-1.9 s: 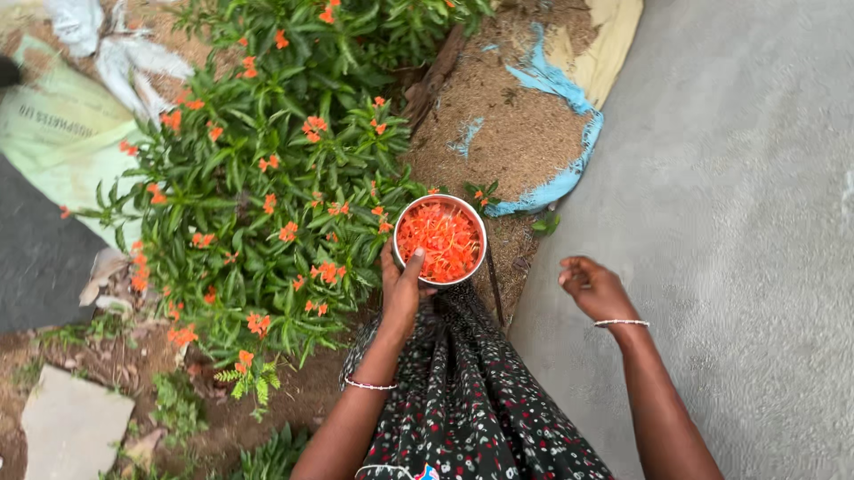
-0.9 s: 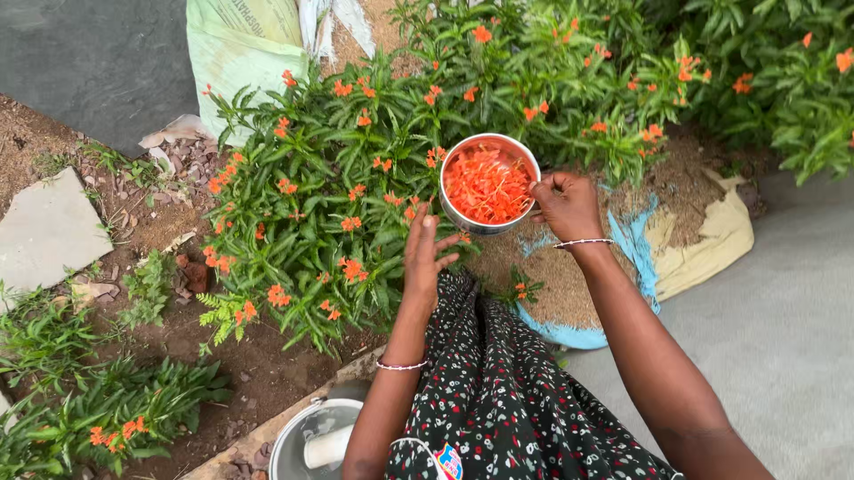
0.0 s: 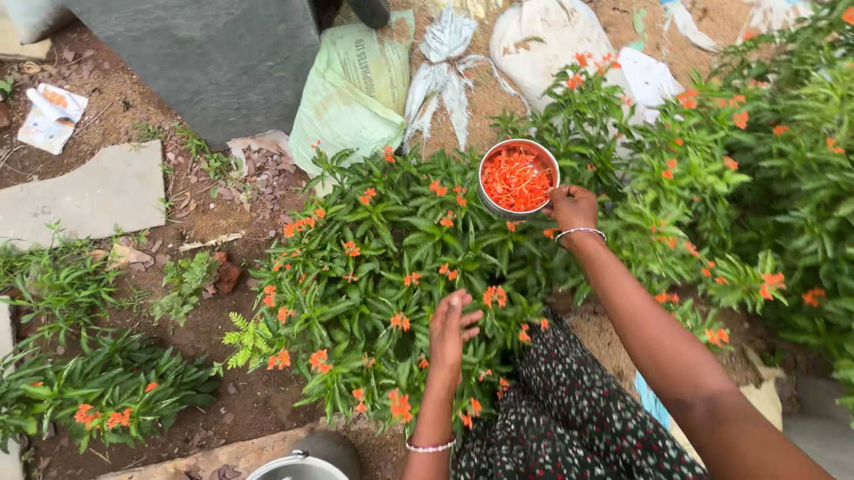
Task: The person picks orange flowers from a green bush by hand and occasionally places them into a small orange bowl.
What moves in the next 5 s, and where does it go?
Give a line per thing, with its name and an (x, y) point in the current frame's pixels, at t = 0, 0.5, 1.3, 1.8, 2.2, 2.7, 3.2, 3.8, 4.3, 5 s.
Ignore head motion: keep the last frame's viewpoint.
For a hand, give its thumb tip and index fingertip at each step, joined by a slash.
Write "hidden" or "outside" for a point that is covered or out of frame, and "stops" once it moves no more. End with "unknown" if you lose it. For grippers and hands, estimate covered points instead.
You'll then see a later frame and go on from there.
small steel bowl of orange flowers: (518, 179) (495, 132) (459, 108) (453, 121) stops
handful of orange flowers: hidden hidden hidden hidden hidden hidden hidden (368, 224) (336, 201) (352, 242)
left hand: (453, 299)/(462, 291) (455, 246)/(459, 244) (452, 269)/(454, 267) (438, 258)/(436, 255) (421, 277)/(418, 274) (378, 314)/(375, 305) (377, 253)/(371, 248) (365, 226)/(365, 223) (384, 233)/(383, 230) (379, 255)/(381, 252)
right hand: (552, 192)/(553, 199) (512, 141)/(513, 146) (468, 114)/(469, 114) (482, 146)/(487, 129) (494, 203)/(494, 183) (415, 262)/(410, 254) (374, 196)/(371, 195) (369, 217)/(368, 219) (344, 200)/(336, 199) (355, 240)/(348, 243)

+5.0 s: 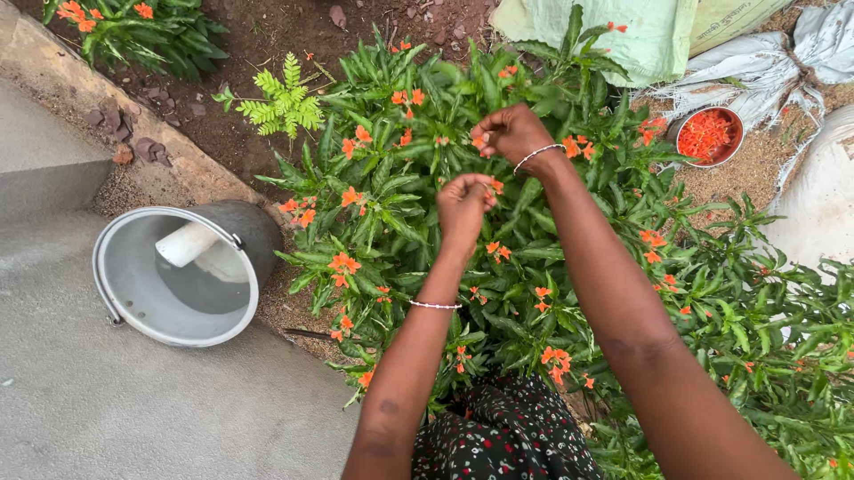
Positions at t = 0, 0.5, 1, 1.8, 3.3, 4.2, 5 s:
handful of orange flowers: (480, 140) (481, 144) (497, 156) (500, 159) (486, 191) (576, 226) hidden
left hand: (488, 187)/(494, 185) (478, 149)/(475, 137) (468, 151)/(473, 147) (465, 152)/(470, 150) (481, 196)/(483, 192) (557, 221)/(559, 218) (641, 158)/(643, 159)
right hand: (486, 140)/(475, 135) (485, 148)/(477, 141) (503, 137)/(497, 132) (502, 159)/(499, 149) (498, 190)/(496, 185) (573, 228)/(572, 214) (757, 110)/(761, 117)

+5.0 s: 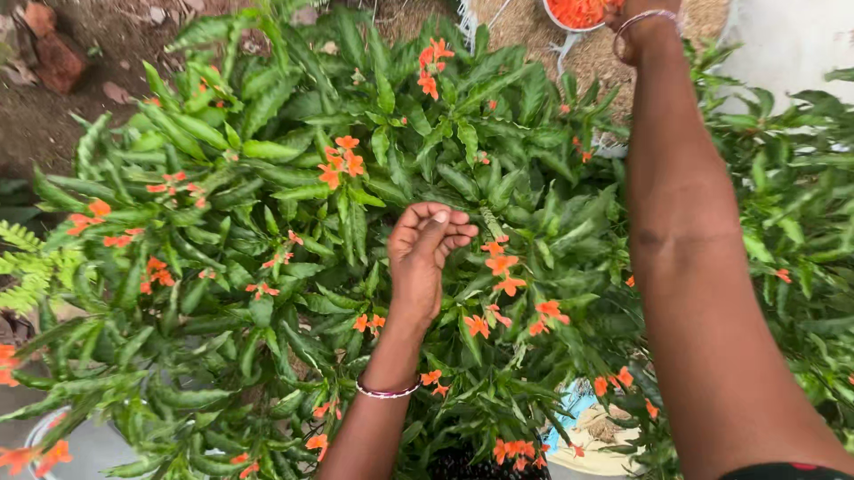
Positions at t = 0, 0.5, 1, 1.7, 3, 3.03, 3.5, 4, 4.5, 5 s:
handful of orange flowers: hidden hidden hidden hidden (272, 267) (271, 266) (283, 259) (267, 262) (250, 266) (266, 251)
left hand: (440, 214)/(446, 211) (345, 256)/(350, 250) (205, 305)/(181, 293) (231, 312)/(217, 300) (265, 267)/(264, 265) (266, 267)/(263, 267) (279, 259)/(279, 254) (233, 265)/(236, 255) (241, 245)/(250, 252) (251, 246)/(258, 245)
right hand: (614, 2)/(623, 9) (592, 48)/(587, 55) (280, 323)/(273, 310) (280, 316)/(270, 299) (280, 269)/(278, 263) (281, 267)/(279, 261) (288, 263)/(290, 266) (206, 220)/(179, 204) (246, 262)/(236, 257) (192, 254)/(185, 252)

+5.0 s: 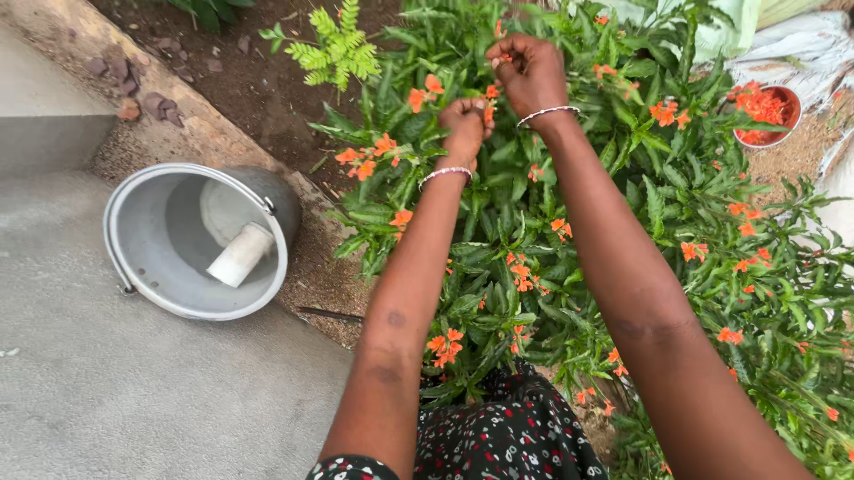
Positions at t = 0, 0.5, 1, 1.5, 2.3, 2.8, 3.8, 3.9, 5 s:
handful of orange flowers: (488, 112) (443, 117) (469, 155) (431, 168) (377, 186) (369, 222) (413, 251) (413, 251) (407, 307)
left hand: (482, 100)/(485, 104) (437, 115)/(442, 112) (462, 144)/(466, 143) (341, 154)/(341, 144) (366, 186)/(372, 181) (367, 215)/(370, 215) (408, 260)/(413, 251) (406, 259)/(411, 250) (424, 317)/(424, 303)
right hand: (497, 62)/(494, 57) (456, 104)/(452, 99) (481, 151)/(476, 143) (420, 219)/(416, 212) (385, 190)/(383, 182) (468, 203)/(467, 193) (422, 248)/(420, 241) (421, 250)/(419, 242) (480, 298)/(473, 294)

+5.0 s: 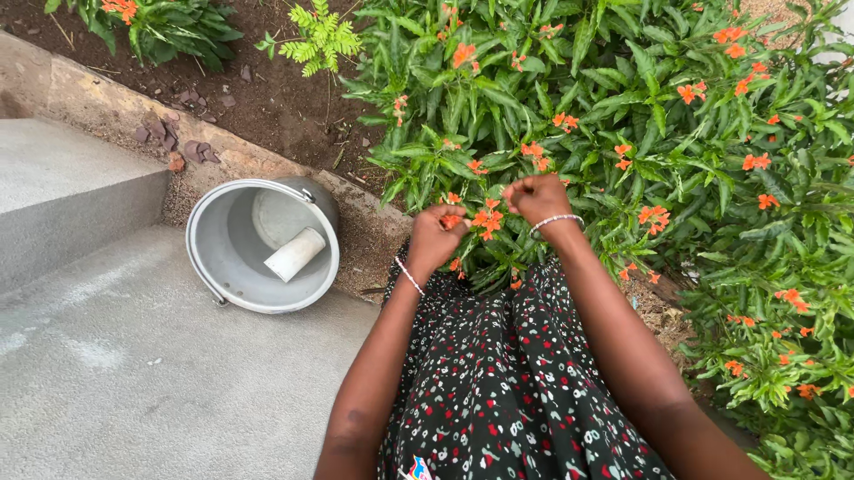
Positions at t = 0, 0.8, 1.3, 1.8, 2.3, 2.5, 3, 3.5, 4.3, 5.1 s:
handful of orange flowers: (451, 220) (496, 213) (491, 217) (523, 180) (494, 177) (485, 178) (476, 175) (565, 166) (552, 171) (492, 145)
left hand: (468, 223)/(465, 213) (479, 212)/(482, 212) (482, 221)/(485, 227) (462, 215)/(467, 219) (467, 156)/(463, 158) (471, 164)/(472, 170) (475, 175)/(477, 174) (521, 166)/(525, 164) (535, 162)/(538, 163) (484, 133)/(476, 151)
right hand: (513, 195)/(506, 193) (496, 223)/(501, 208) (503, 224)/(500, 220) (527, 185)/(527, 179) (481, 192)/(489, 170) (481, 188)/(486, 169) (486, 180)/(482, 174) (583, 169)/(575, 163) (554, 173)/(554, 163) (507, 140)/(499, 138)

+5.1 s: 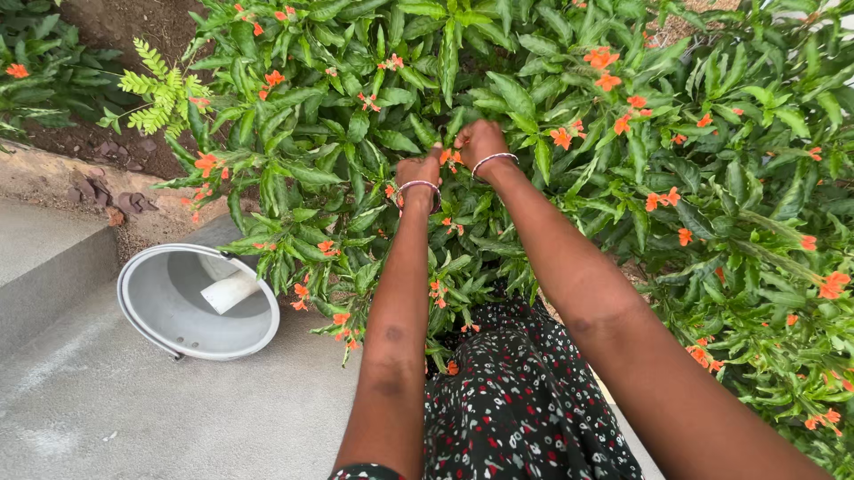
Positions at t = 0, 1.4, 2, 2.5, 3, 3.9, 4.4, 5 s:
handful of orange flowers: (451, 157) hidden (523, 122) (579, 40) (583, 70) outside outside hidden
left hand: (436, 149)/(434, 170) (506, 139)/(520, 128) (536, 118)/(541, 103) (536, 51)/(542, 49) (544, 58)/(547, 58) outside outside outside
right hand: (466, 146)/(457, 146) (503, 176)/(499, 176) (532, 190)/(527, 185) (558, 58)/(584, 42) (571, 68)/(571, 55) (630, 7)/outside outside outside

